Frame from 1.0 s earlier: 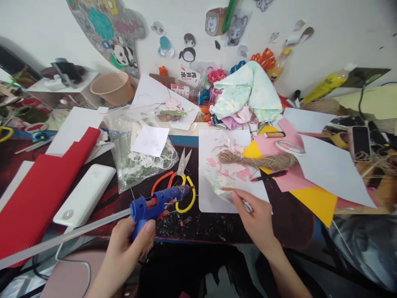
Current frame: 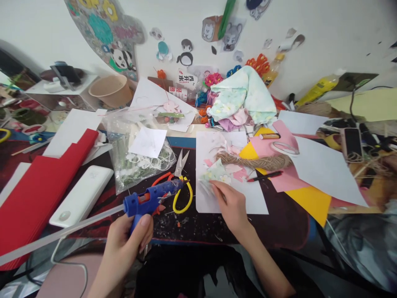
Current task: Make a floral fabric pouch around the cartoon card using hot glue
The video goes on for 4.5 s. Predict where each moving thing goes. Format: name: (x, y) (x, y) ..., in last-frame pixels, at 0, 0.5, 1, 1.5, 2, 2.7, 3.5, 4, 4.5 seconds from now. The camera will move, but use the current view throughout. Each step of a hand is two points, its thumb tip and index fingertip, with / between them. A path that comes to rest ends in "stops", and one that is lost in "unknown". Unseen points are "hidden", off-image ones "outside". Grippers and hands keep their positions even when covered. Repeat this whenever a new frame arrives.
blue hot glue gun: (149, 199) (172, 222) (196, 217) (193, 215) (191, 211) (195, 216) (201, 222) stops
left hand: (149, 212)/(142, 243) (165, 234)/(162, 234) (191, 229)/(194, 220) (187, 226)/(187, 218) (188, 223)/(188, 221) (191, 227)/(191, 224) (201, 232)/(197, 225) (199, 234)/(195, 224) (199, 232)/(194, 221)
right hand: (218, 187)/(210, 182) (219, 191)/(217, 190) (221, 184)/(218, 185) (221, 185)/(218, 186) (221, 188)/(224, 194) (221, 188)/(226, 196) (221, 187)/(222, 192) stops

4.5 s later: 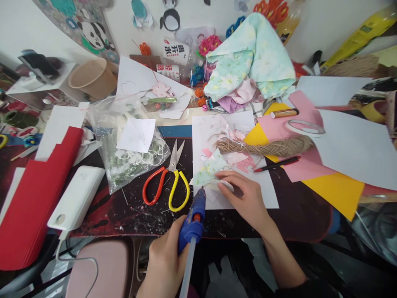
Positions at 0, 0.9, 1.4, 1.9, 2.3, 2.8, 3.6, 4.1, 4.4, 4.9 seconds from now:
blue hot glue gun: (195, 220) (195, 234) (179, 233) (161, 232) (147, 231) (140, 234) (136, 228) (144, 223) (148, 216) (161, 212)
floral fabric piece with cartoon card: (210, 171) (210, 174) (210, 188) (211, 185) (212, 182) (223, 178) (207, 176) (208, 172) (207, 169) (210, 162)
left hand: (194, 236)/(190, 221) (187, 249)/(187, 232) unknown
right hand: (221, 184)/(219, 186) (222, 189)/(218, 190) (210, 227)/(205, 187) (215, 231)/(208, 191) (226, 207)/(213, 200) (243, 168)/(236, 175) (202, 185)/(200, 175) (206, 187)/(202, 182) (210, 178)/(207, 182) (214, 169)/(213, 172)

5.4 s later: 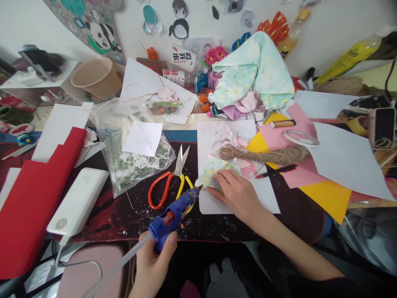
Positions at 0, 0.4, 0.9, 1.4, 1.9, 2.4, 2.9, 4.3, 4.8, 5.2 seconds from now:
blue hot glue gun: (172, 217) (181, 218) (196, 212) (198, 206) (199, 207) (197, 209) (203, 211) (199, 206) (200, 207) (197, 205)
left hand: (173, 230)/(173, 237) (179, 231)/(179, 223) (194, 219)/(194, 212) (195, 215)/(195, 211) (195, 215)/(195, 212) (193, 218)/(193, 213) (199, 221)/(198, 212) (196, 214)/(194, 211) stops
right hand: (211, 185)/(214, 181) (216, 177)/(218, 181) (215, 177)/(216, 178) (215, 177)/(217, 178) (216, 176)/(217, 178) stops

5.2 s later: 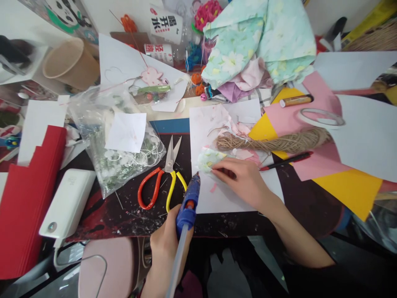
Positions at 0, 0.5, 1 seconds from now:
blue hot glue gun: (189, 205) (210, 219) (207, 216)
left hand: (186, 219)/(185, 210) (201, 226)/(198, 216) (202, 228)/(200, 218)

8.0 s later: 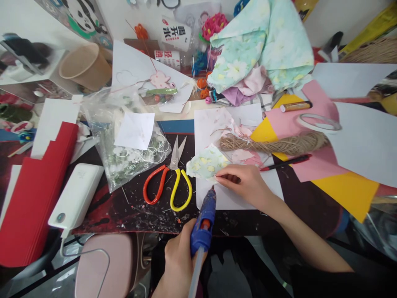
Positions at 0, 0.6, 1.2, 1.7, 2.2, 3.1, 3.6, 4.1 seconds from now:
blue hot glue gun: (204, 222) (209, 223) (208, 222) (206, 222) (214, 222) (213, 227) stops
left hand: (202, 233)/(198, 223) (202, 232)/(202, 220) (201, 233)/(200, 218) (199, 234)/(199, 220) (204, 233)/(205, 219) (203, 239)/(201, 222) stops
right hand: (217, 179)/(217, 181) (216, 177)/(217, 181) (216, 179)/(217, 182) (227, 186)/(225, 189) (221, 179)/(223, 182) stops

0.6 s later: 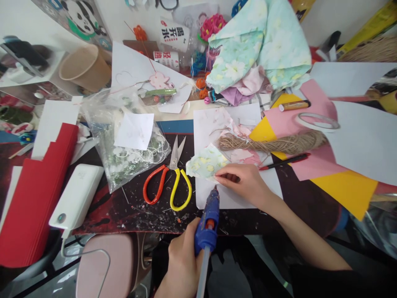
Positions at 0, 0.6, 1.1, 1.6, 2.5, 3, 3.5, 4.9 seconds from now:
right hand: (215, 177)/(216, 180) (215, 179)/(216, 181) (226, 185)/(224, 189) (220, 179)/(222, 182) (221, 178)/(223, 180) (221, 179)/(223, 181) (222, 179)/(225, 182) (218, 212)/(210, 187)

